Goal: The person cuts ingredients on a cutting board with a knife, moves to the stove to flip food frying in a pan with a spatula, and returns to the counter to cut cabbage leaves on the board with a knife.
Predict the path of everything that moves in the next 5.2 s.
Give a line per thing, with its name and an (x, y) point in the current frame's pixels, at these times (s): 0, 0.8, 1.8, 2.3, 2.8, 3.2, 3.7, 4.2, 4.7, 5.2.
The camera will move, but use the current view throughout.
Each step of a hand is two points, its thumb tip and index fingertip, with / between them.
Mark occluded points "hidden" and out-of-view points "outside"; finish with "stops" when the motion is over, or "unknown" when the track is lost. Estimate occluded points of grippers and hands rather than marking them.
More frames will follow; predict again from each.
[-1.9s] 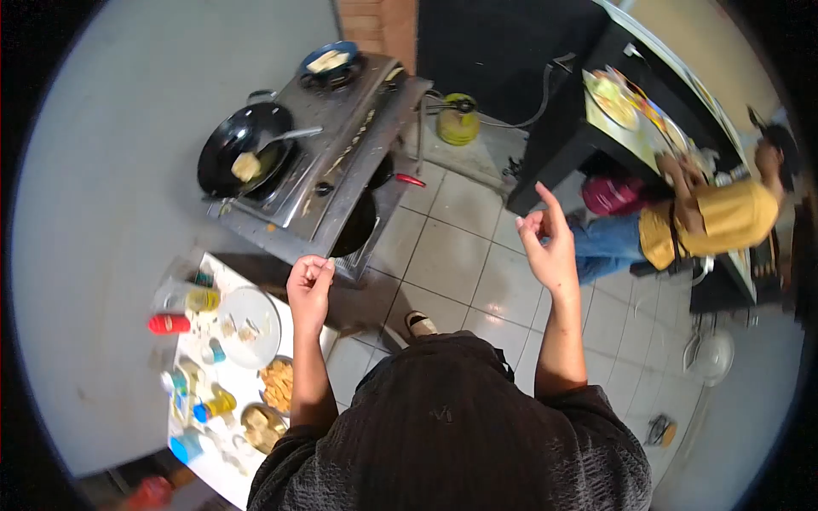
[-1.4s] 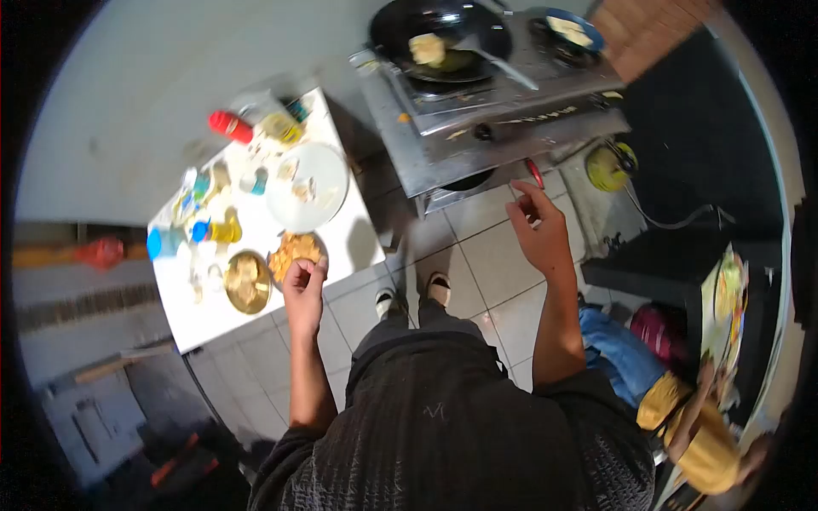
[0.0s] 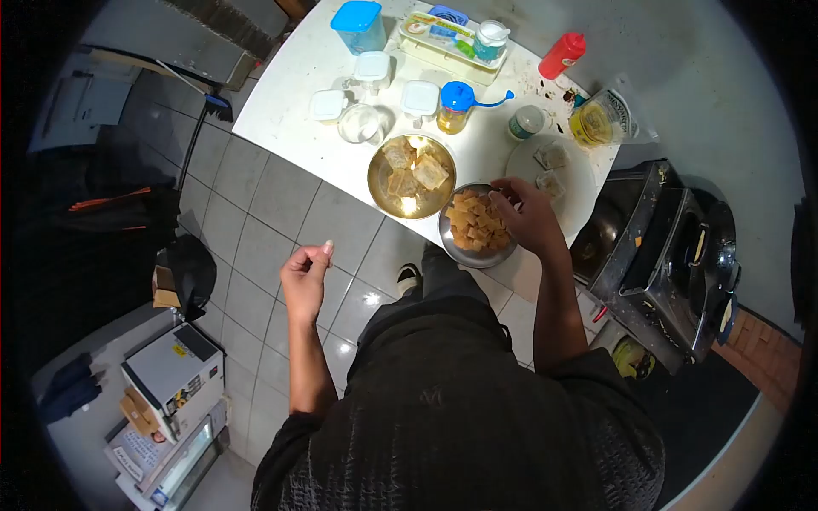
left hand: (324, 245)/(329, 254) (382, 194)/(383, 198) (325, 245)/(326, 244) (299, 439)/(296, 442) outside/(348, 509) outside outside outside outside outside
right hand: (495, 195)/(497, 181) (542, 192)/(557, 179) (535, 163)/(540, 160) (328, 300)/(336, 296) (284, 455)/(280, 448) (284, 491)/(282, 489) outside outside outside outside

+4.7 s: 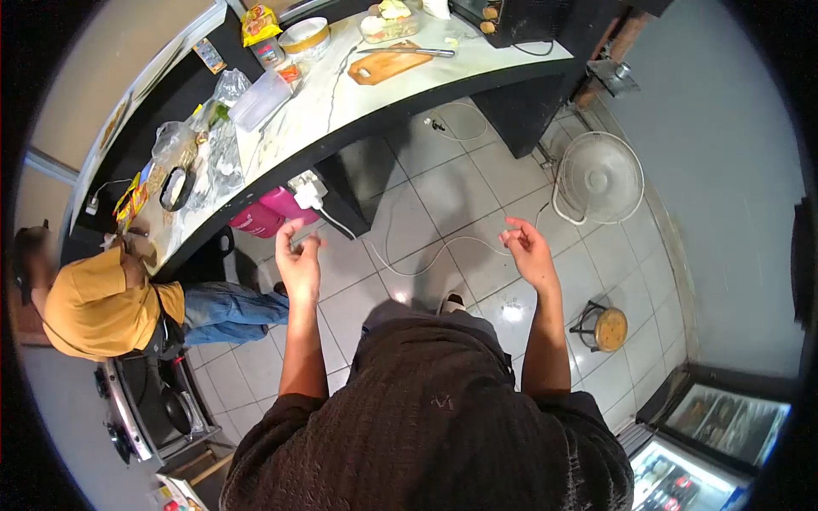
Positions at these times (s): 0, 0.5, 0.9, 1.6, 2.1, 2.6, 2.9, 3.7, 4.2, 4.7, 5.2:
cabbage leaf: (394, 9) (394, 9) (394, 9) (388, 5) (398, 5) (400, 19) (393, 29) (399, 40) (406, 48) (403, 50) (389, 44)
left hand: (309, 233)/(303, 224) (347, 85)/(351, 90) (347, 35)/(346, 36) (367, 56)/(366, 60) (395, 17)/(383, 16) (390, 16)/(388, 15) (383, 21)/(378, 20) (384, 32)/(380, 34) (394, 44)/(391, 48) (389, 46)/(388, 51) (376, 36)/(372, 37)
right hand: (505, 232)/(504, 221) (482, 111)/(480, 109) (460, 40)/(462, 41) (395, 3)/(396, 2) outside (400, 11)/(394, 9) (398, 19)/(394, 21) (392, 31)/(394, 35) (399, 38)/(396, 40) (397, 40)/(393, 42) (384, 38)/(384, 38)

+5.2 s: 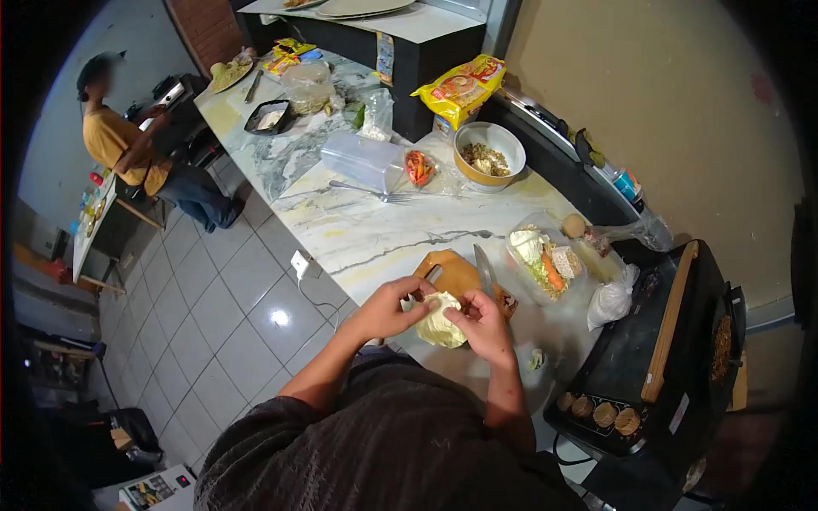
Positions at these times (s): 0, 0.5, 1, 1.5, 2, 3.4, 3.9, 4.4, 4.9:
kitchen knife: (486, 272) (490, 297) (490, 303) (489, 300) (512, 305) (473, 300) (475, 298) (474, 296) (468, 288)
cabbage leaf: (441, 319) (456, 301) (472, 260) (461, 275) (473, 291) stops
left hand: (432, 305)/(434, 297) (444, 284)/(445, 278) (445, 268)/(461, 265) (432, 273)/(443, 269) (456, 284)/(459, 276) (455, 305)/(465, 295) (464, 298)/(467, 289) (462, 294)/(467, 286) (457, 289)/(461, 281)
right hand: (445, 311)/(452, 306) (493, 321)/(505, 313) (485, 340)/(505, 339) (486, 333)/(501, 338) (504, 351)/(504, 363) (479, 351)/(482, 357) (481, 348)/(483, 354) (478, 344)/(483, 351) (470, 336)/(477, 345)

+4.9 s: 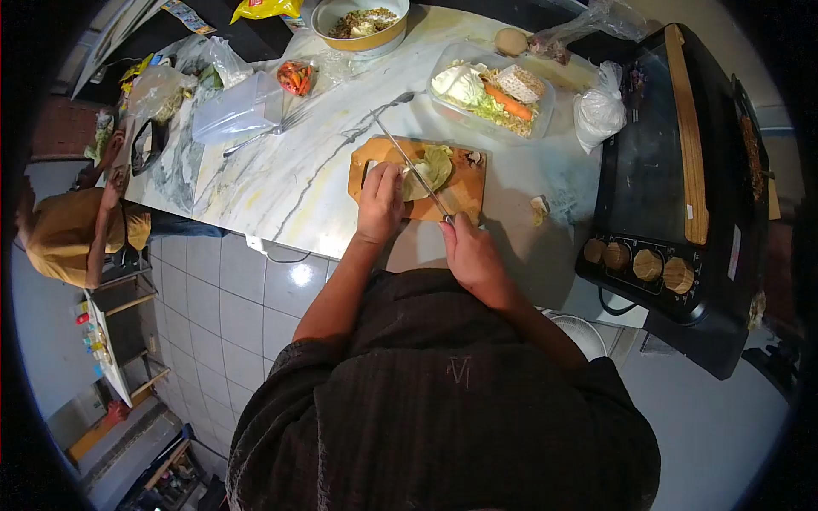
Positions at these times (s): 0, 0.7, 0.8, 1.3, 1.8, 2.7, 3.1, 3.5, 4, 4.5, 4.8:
right hand: (443, 226)/(456, 231) (433, 211)/(445, 218) (434, 212)/(446, 217) (438, 214)/(449, 221) (433, 221)/(444, 228) (435, 224)/(447, 230) (436, 223)/(450, 225) (435, 225)/(449, 228) (430, 227)/(445, 232) (436, 226)/(447, 233) (441, 226)/(452, 232)

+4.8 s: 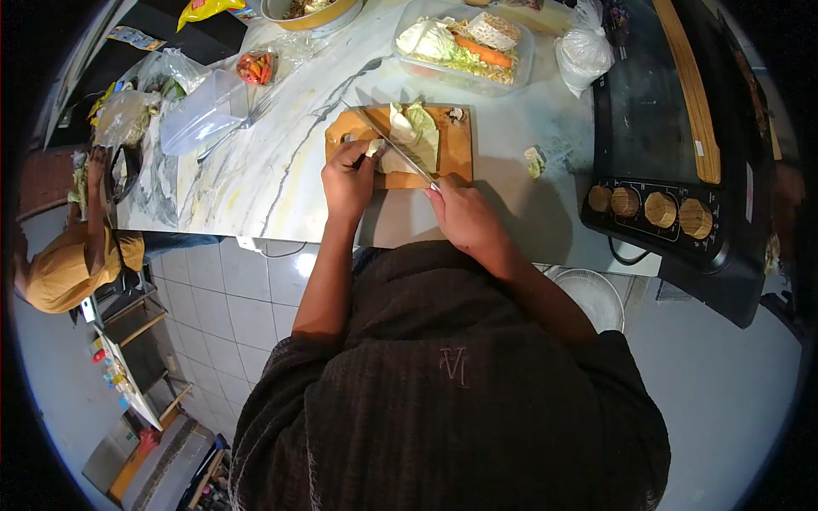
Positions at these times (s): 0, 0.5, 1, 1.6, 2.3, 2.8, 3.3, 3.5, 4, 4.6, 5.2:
kitchen knife: (392, 146) (391, 145) (388, 145) (390, 151) (405, 152) (473, 150) (469, 141) (452, 133) (440, 133) stops
cabbage leaf: (413, 137) (414, 136) (415, 138) (415, 139) (419, 139) (421, 139) (415, 141) (411, 140) (417, 160) (414, 161) (422, 170)
small cabbage stem piece: hidden hidden hidden hidden (360, 161) (349, 152) (335, 142) stops
left hand: (376, 153)/(373, 142) (373, 155)/(370, 147) (376, 155)/(370, 146) (369, 157)/(368, 148) (350, 154)/(347, 148) (405, 148)/(389, 105) (409, 143)/(394, 132) (391, 142)/(383, 137) (403, 168)/(401, 148) (400, 156)/(395, 148) (418, 196)/(412, 162)
right hand: (430, 191)/(444, 196) (426, 196)/(441, 202) (420, 198)/(436, 199) (420, 199)/(439, 199) (446, 207)/(463, 211) (485, 204)/(500, 213) (484, 186)/(496, 185) (474, 177)/(486, 170) (433, 167)/(441, 144) (419, 169)/(424, 146) (448, 157)/(430, 156)

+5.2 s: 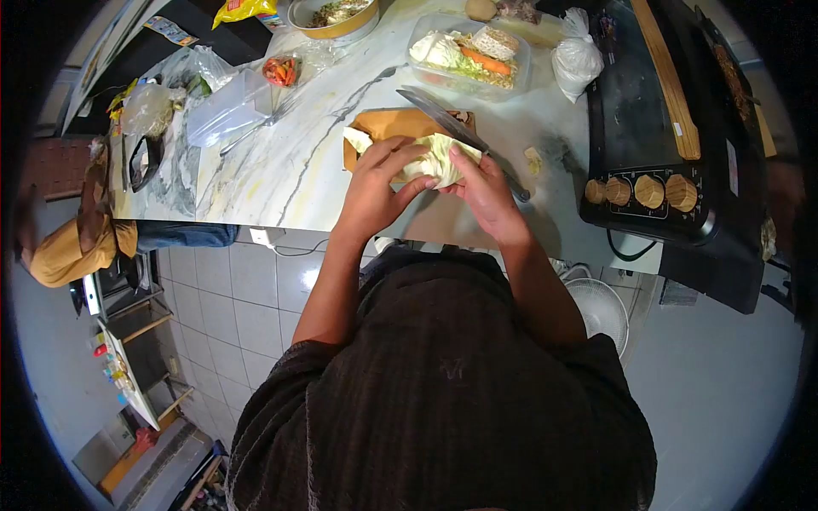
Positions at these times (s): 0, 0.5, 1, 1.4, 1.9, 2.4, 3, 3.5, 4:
cabbage leaf: (432, 160) (430, 167) (422, 160) (425, 147) (430, 152) (453, 134) (430, 141) (422, 176) (434, 163)
small cabbage stem piece: (357, 138) (357, 138) (357, 138) (357, 138) (357, 140) (358, 141) (362, 120) (364, 146) (379, 142)
left hand: (428, 180)/(424, 150) (422, 180)/(417, 158) (415, 172)/(412, 150) (415, 149)/(411, 140) (420, 150)/(417, 141) (357, 140)/(343, 119) (348, 131)/(347, 122) (353, 135)/(349, 127) (363, 135)/(362, 122)
right hand: (455, 147)/(439, 148) (449, 161)/(461, 134) (436, 172)/(444, 155) (438, 153)/(443, 150) (435, 162)/(436, 149) (459, 140)/(462, 140) (440, 154)/(453, 152) (433, 188)/(430, 176) (435, 158)/(438, 147)

